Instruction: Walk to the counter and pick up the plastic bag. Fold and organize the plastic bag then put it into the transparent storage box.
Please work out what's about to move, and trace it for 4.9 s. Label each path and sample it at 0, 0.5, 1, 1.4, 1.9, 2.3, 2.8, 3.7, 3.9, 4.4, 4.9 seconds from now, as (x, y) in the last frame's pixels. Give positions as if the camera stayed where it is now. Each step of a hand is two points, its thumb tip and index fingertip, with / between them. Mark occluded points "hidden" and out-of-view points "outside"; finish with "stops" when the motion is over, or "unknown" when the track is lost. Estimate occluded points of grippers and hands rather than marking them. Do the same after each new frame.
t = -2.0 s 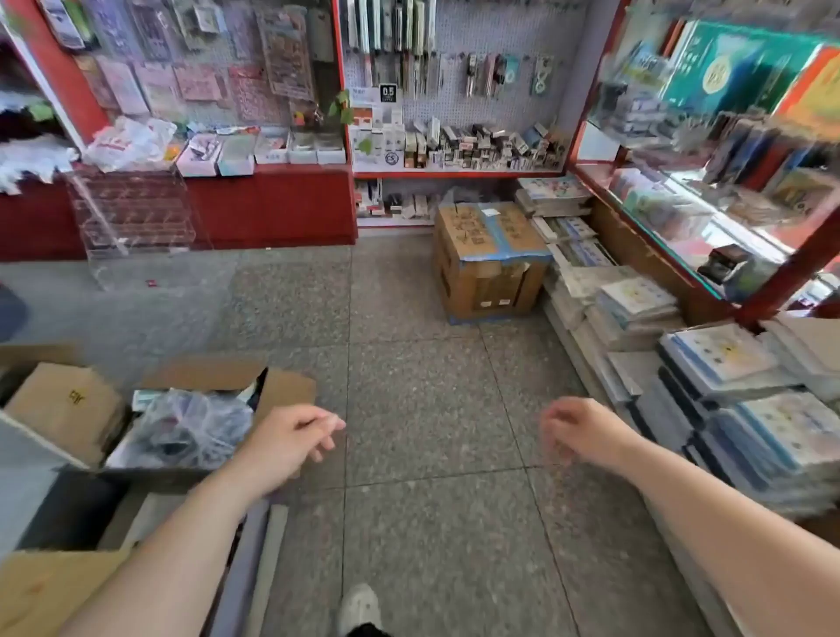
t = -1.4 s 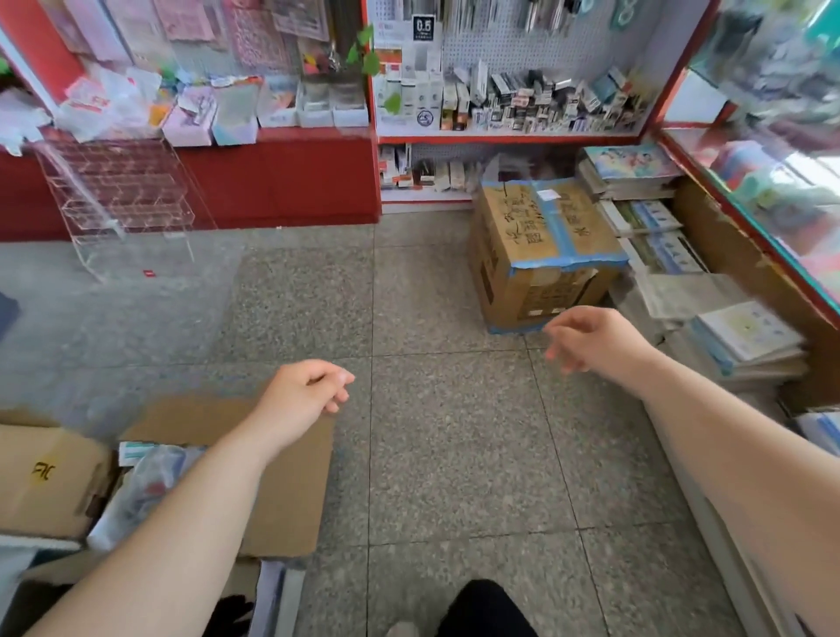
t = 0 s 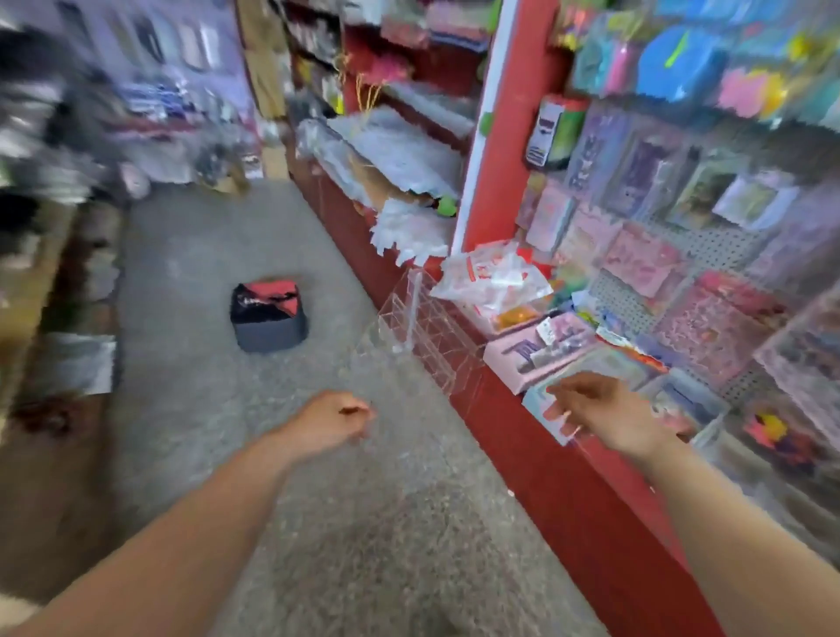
left hand: (371, 414)/(368, 431) (271, 281)/(277, 283) (196, 194)/(198, 193) (200, 137)/(201, 138) (254, 128)/(249, 123) (308, 143)/(307, 142) (359, 173)/(356, 173) (367, 215)/(365, 220) (357, 212)/(357, 217) (367, 214)/(375, 210) (365, 206)/(381, 214)
right hand: (555, 390)/(545, 393) (380, 242)/(375, 247) (274, 163)/(271, 162) (258, 124)/(254, 124) (300, 123)/(295, 123) (346, 158)/(344, 158) (383, 191)/(383, 193) (390, 223)/(389, 222) (384, 226)/(386, 226) (374, 222)/(390, 219) (380, 224)/(384, 226)

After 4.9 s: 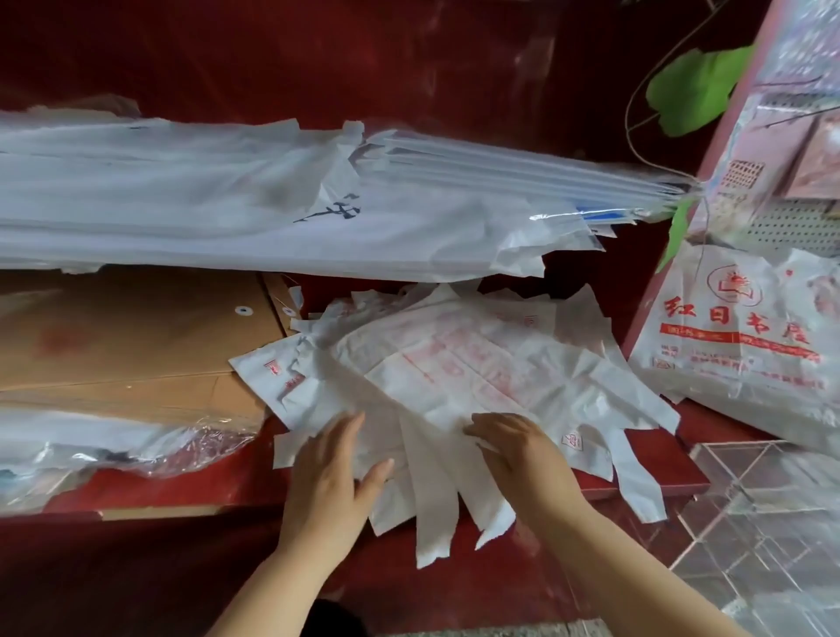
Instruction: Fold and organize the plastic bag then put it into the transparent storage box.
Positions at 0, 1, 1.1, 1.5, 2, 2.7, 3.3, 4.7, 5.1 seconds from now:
white plastic bag with red print: (440, 374) (475, 440) (484, 439) (490, 430) (463, 445) (450, 426) (435, 418) (417, 435) (394, 449)
left hand: (400, 446)/(364, 411) (346, 402)/(342, 420) (378, 434)/(370, 422) (363, 484)/(397, 471) (321, 414)/(334, 412) (283, 495)/(335, 434) (312, 415)/(305, 454) (328, 511)/(329, 467) (262, 483)/(279, 484)
right hand: (474, 444)/(458, 436) (615, 410)/(607, 430) (618, 404)/(606, 414) (624, 405)/(609, 387) (582, 450)/(571, 447) (581, 431)/(570, 438) (554, 369)/(569, 383) (491, 384)/(483, 354) (425, 398)/(423, 378)

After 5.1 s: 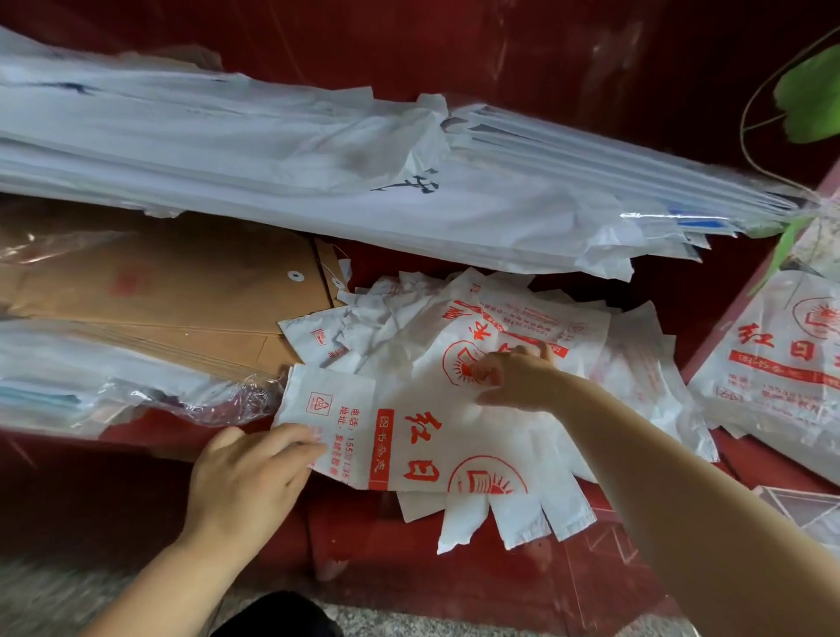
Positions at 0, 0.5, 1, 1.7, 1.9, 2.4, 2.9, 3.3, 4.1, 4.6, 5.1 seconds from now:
white plastic bag with red print: (433, 436) (460, 452) (438, 439) (511, 417) (512, 419) (516, 424) (521, 423) (523, 416) (520, 415) (521, 417) (524, 428)
left hand: (307, 448)/(320, 452) (349, 334)/(388, 318) (423, 305)/(424, 290) (474, 462)/(479, 455) (477, 496)/(475, 465) (460, 484)/(481, 454) (457, 476)/(477, 472) (463, 455)/(477, 458) (473, 462)/(473, 447) (492, 471)/(485, 432) (486, 475)/(510, 477)
right hand: (469, 390)/(468, 370) (505, 412)/(509, 387) (468, 391)/(487, 371) (550, 343)/(546, 363) (571, 357)/(596, 334) (566, 507)/(553, 467) (551, 510)/(531, 480) (575, 469)/(573, 502) (566, 443)/(592, 419) (539, 493)/(529, 468) (582, 493)/(569, 500)

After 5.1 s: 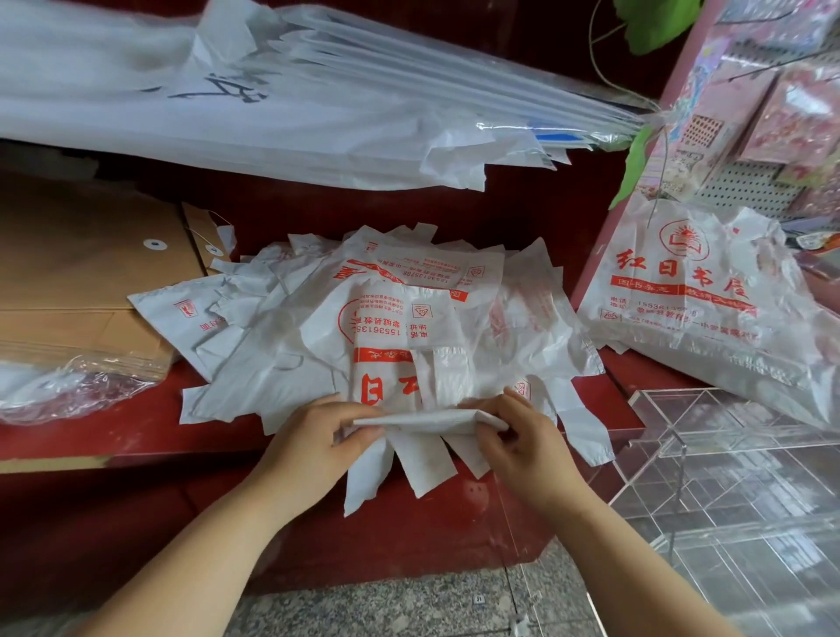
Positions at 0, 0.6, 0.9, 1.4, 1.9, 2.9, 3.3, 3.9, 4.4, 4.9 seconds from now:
white plastic bag with red print: (413, 368) (402, 363) (397, 370) (403, 379) (406, 371) (406, 384) (396, 379) (396, 384) (457, 384) (654, 364)
left hand: (379, 423)/(400, 418) (356, 373)/(353, 411) (362, 384)/(337, 388) (396, 438)/(394, 358) (363, 393)/(384, 387) (369, 406)/(367, 375) (356, 369)/(321, 321) (344, 387)/(350, 386) (440, 363)/(442, 350) (643, 326)/(644, 331)
right hand: (476, 422)/(463, 431) (460, 359)/(452, 366) (457, 365)/(466, 349) (439, 401)/(431, 389) (453, 399)/(450, 403) (449, 393)/(445, 361) (453, 369)/(458, 329) (419, 397)/(434, 383) (506, 394)/(516, 395) (715, 399)/(730, 387)

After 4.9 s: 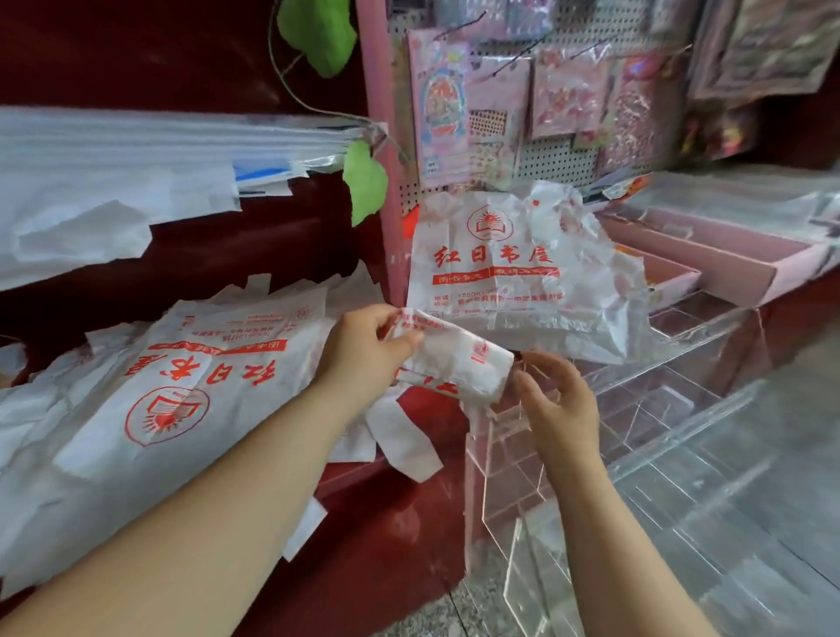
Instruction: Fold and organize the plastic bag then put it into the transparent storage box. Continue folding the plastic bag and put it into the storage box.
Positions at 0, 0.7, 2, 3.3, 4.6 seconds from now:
white plastic bag with red print: (449, 357) (519, 391) (506, 389) stops
white plastic bag with red print: (197, 387) (197, 387) (197, 387) (179, 409) (160, 468)
left hand: (416, 326)/(418, 331) (525, 373)/(523, 356) (140, 539)/(176, 467) (120, 505)/(149, 477) outside/(6, 591)
right hand: (512, 372)/(513, 358) (552, 389)/(592, 359) (287, 460)/(274, 430) (201, 451)/(215, 448) (239, 530)/(263, 496)

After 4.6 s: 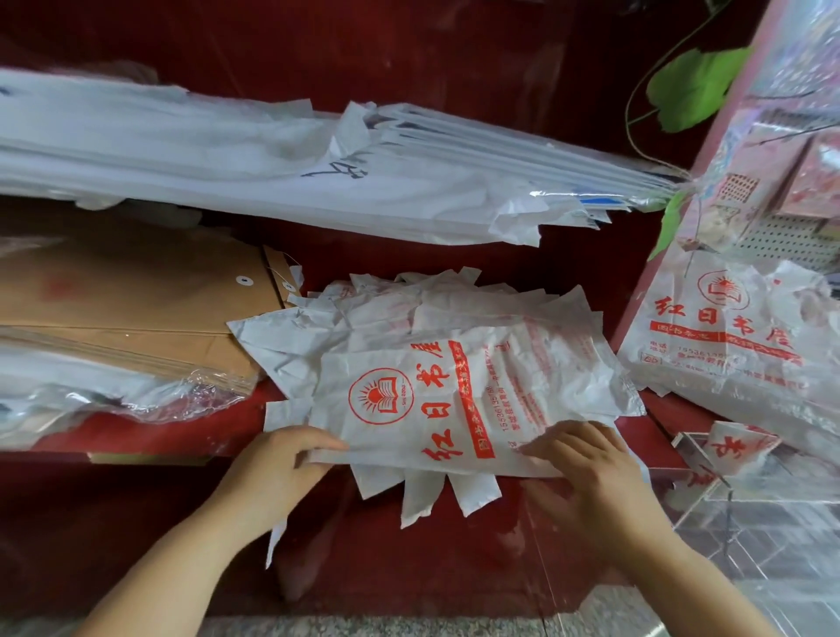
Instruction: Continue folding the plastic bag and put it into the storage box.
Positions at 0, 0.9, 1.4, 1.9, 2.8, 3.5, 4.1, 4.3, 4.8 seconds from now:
white plastic bag with red print: (433, 401) (436, 391) (438, 391) (422, 380) (410, 386) (421, 383) (419, 368) (416, 365) (424, 386)
left hand: (323, 448)/(353, 443) (318, 343)/(313, 351) (387, 356)/(384, 355) (417, 393)/(400, 355) (372, 381)/(348, 345) (351, 396)/(374, 358) (335, 397)/(333, 406) (332, 396)/(326, 413) (476, 452)/(452, 460)
right hand: (521, 473)/(523, 456) (553, 375)/(568, 394) (526, 369)/(527, 367) (522, 348)/(516, 355) (463, 383)/(448, 359) (497, 406)/(483, 365) (527, 376)/(517, 385) (524, 362)/(516, 353) (472, 377)/(500, 349)

